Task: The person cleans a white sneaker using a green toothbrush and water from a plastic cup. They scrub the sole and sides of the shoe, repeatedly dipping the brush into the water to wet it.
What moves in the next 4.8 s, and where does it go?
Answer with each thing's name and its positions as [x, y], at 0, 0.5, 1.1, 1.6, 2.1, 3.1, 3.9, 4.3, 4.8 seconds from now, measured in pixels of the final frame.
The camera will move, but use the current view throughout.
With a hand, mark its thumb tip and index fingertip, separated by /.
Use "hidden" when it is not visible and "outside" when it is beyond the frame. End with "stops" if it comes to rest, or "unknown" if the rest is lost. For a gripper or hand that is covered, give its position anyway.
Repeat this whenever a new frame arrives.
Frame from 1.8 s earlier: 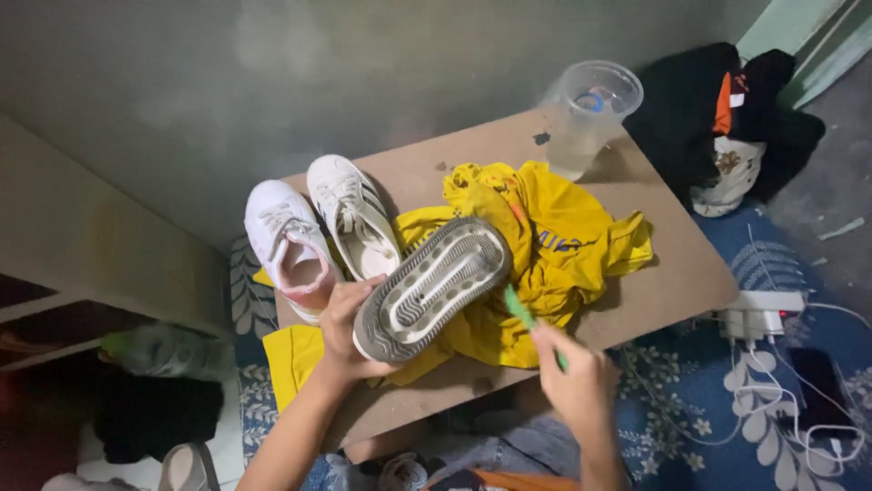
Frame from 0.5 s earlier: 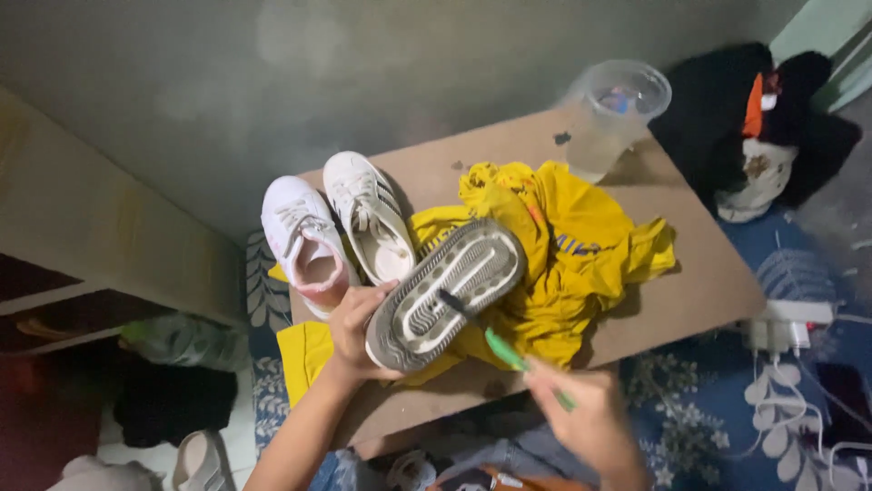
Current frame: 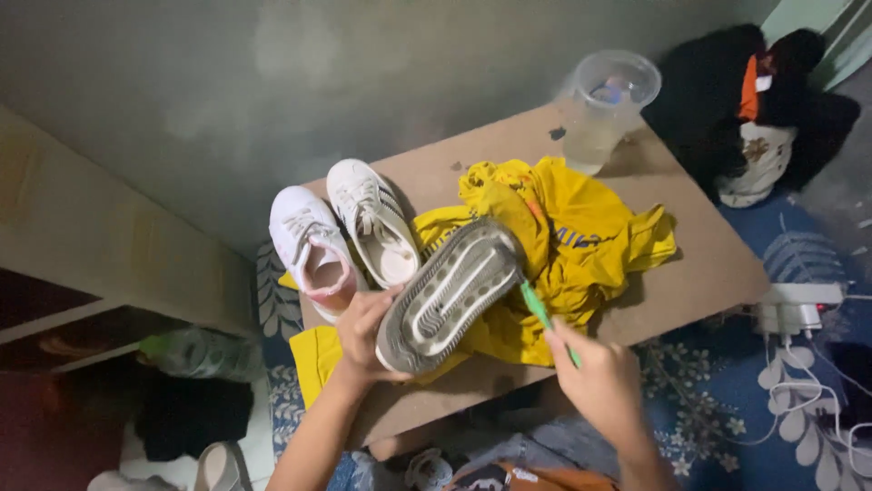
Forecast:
green toothbrush: [537, 308] [531, 302] [588, 233] [650, 108] [663, 105] [520, 299] [699, 126] [610, 115] [538, 296]
left hand: [432, 359]/[389, 298] [434, 352]/[390, 290] [428, 349]/[385, 290] [415, 363]/[378, 297] [428, 354]/[383, 294] [430, 342]/[384, 285] [431, 352]/[387, 294] [415, 353]/[368, 293] [434, 337]/[388, 286]
right hand: [555, 342]/[559, 325] [551, 335]/[548, 320] [611, 260]/[619, 250] [667, 96]/[690, 67] [712, 107]/[742, 127] [547, 327]/[542, 313] [733, 150]/[741, 138] [626, 108]/[628, 110] [581, 320]/[575, 302]

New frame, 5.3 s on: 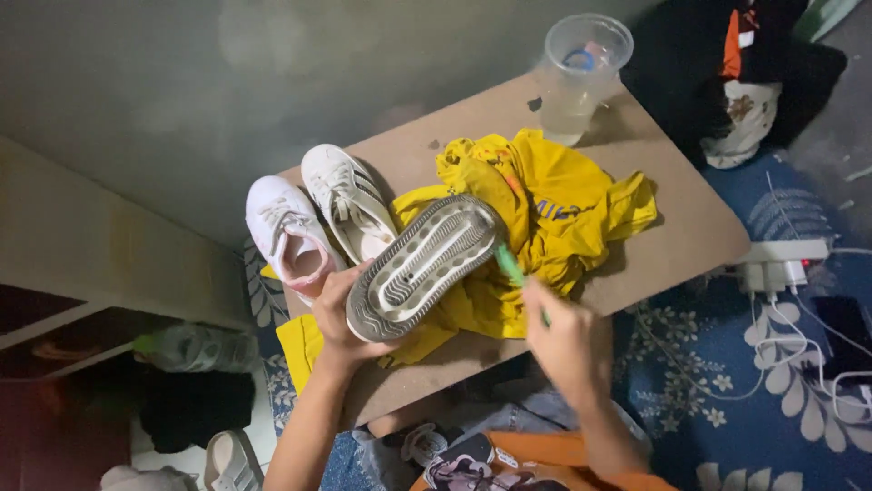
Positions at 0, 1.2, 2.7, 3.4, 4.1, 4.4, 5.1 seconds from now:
green toothbrush: [512, 267] [605, 96] [525, 265] [658, 74] [630, 53] [501, 295] [506, 269]
right hand: [531, 298]/[529, 279] [622, 86]/[637, 68] [542, 292]/[538, 275] [688, 88]/[695, 87] [673, 43]/[709, 42] [530, 315]/[532, 317] [520, 297]/[521, 297]

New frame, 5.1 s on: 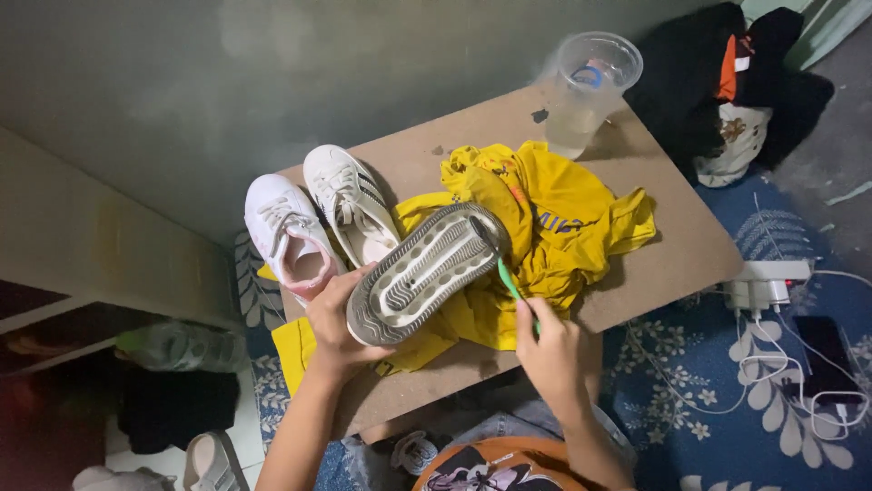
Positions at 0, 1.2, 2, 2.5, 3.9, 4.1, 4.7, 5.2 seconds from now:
white sneaker with grey ridged sole: [426, 274] [423, 275] [427, 267] [431, 262] [433, 268] [432, 267] [433, 265] [441, 255]
green toothbrush: [508, 280] [619, 71] [510, 276] [504, 277] [635, 71] [605, 93] [506, 269] [503, 283]
left hand: [414, 321]/[361, 272] [410, 323]/[355, 278] [414, 316]/[360, 266] [418, 308]/[364, 259] [415, 313]/[366, 264] [416, 316]/[365, 260] [414, 317]/[373, 255] [423, 306]/[376, 246]
right hand: [520, 309]/[521, 308] [650, 53]/[674, 46] [539, 291]/[555, 303] [520, 303]/[520, 295] [641, 52]/[696, 28] [625, 84]/[634, 83] [533, 287]/[548, 298] [515, 311]/[518, 318]

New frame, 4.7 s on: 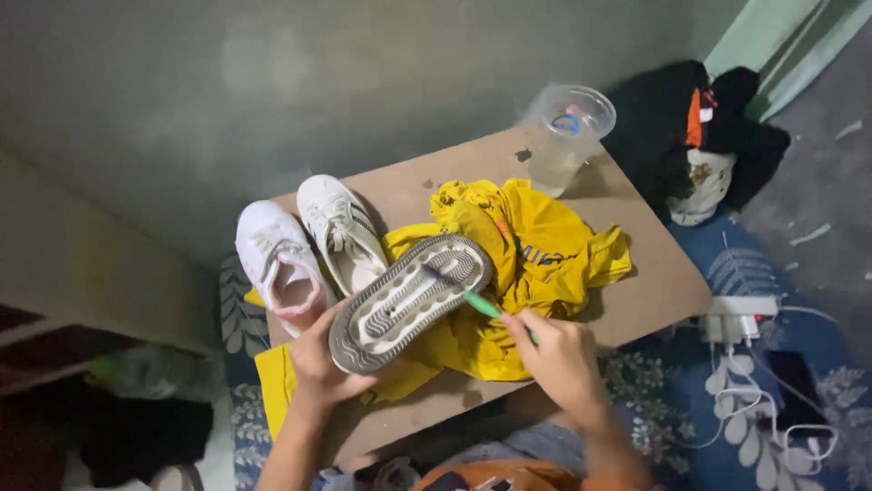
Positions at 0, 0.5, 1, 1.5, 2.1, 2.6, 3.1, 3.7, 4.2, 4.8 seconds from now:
white sneaker with grey ridged sole: [410, 303] [418, 292] [416, 294] [420, 298] [420, 292] [426, 294] [418, 294] [409, 294] [402, 301] [404, 303]
green toothbrush: [482, 304] [481, 317] [667, 97] [600, 89] [664, 74] [598, 121] [525, 301] [549, 266] [573, 132] [489, 307]
left hand: [392, 355]/[350, 295] [402, 345]/[353, 287] [397, 348]/[353, 287] [398, 343]/[356, 287] [398, 343]/[354, 284] [403, 343]/[367, 287] [395, 355]/[351, 293] [395, 349]/[345, 292] [383, 350]/[338, 295] [385, 358]/[345, 308]
right hand: [509, 321]/[524, 332] [493, 345]/[496, 352] [682, 121]/[694, 145] [631, 80]/[659, 76] [705, 65]/[752, 87] [618, 109]/[635, 115] [551, 329]/[548, 321] [574, 293]/[579, 285] [583, 100]/[611, 93] [519, 313]/[551, 324]

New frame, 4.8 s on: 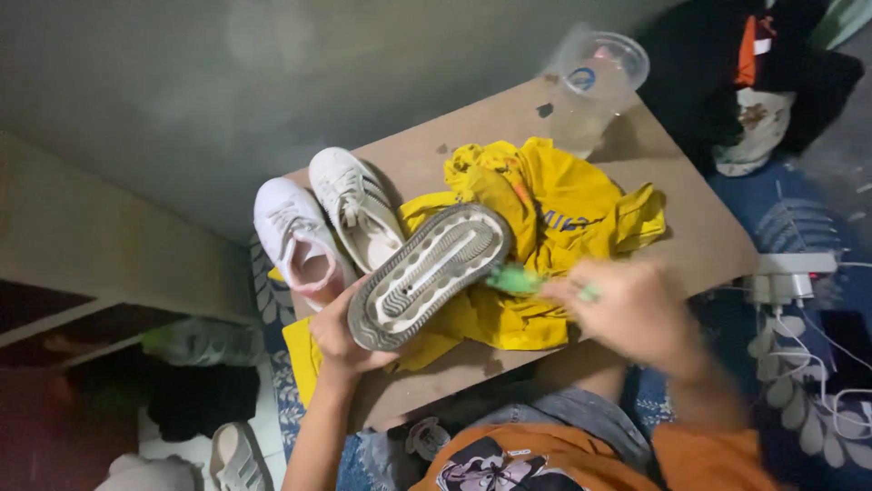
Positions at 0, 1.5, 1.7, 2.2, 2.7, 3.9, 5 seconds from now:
white sneaker with grey ridged sole: [429, 277] [431, 271] [433, 268] [430, 265] [442, 270] [447, 269] [455, 199]
green toothbrush: [518, 281] [642, 63] [630, 97] [598, 188] [518, 284] [534, 276] [762, 262]
left hand: [410, 332]/[370, 283] [412, 317]/[360, 273] [413, 314]/[363, 272] [417, 316]/[361, 271] [428, 320]/[377, 267] [429, 319]/[385, 266] [454, 231]/[407, 153]
right hand: [551, 287]/[585, 298] [691, 42]/[699, 32] [611, 68]/[629, 43] [651, 184]/[664, 183] [549, 308]/[541, 290] [558, 306]/[559, 286] [763, 301]/[771, 282]

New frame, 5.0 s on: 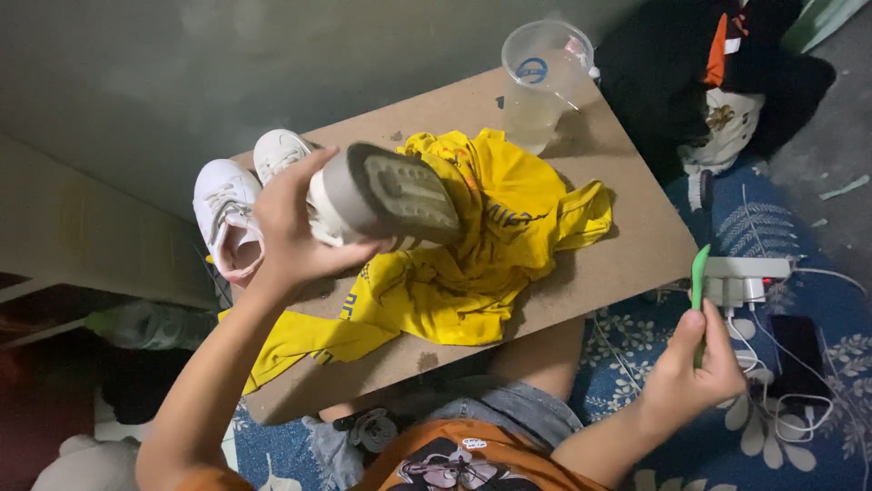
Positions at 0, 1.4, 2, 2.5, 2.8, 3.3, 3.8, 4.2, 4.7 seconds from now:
white sneaker with grey ridged sole: [384, 198] [376, 215] [354, 225] [339, 236] [333, 243] [350, 238] [356, 252] [364, 245] [361, 245]
green toothbrush: [699, 270] [691, 257] [662, 265] [634, 277] [530, 254] [555, 114] [579, 43] [576, 64] [568, 49]
left hand: [386, 230]/[328, 149] [386, 247]/[324, 175] [332, 257]/[263, 193] [324, 263]/[262, 213] [338, 275]/[288, 235] [354, 272]/[260, 228] [352, 287]/[269, 236] [365, 280]/[280, 233] [369, 280]/[286, 245]
right hand: [696, 310]/[707, 290] [686, 302]/[702, 287] [658, 313]/[673, 297] [634, 320]/[649, 306] [537, 291]/[545, 268] [558, 181]/[579, 156] [627, 37]/[604, 47] outside/[614, 43] [596, 1]/[593, 19]

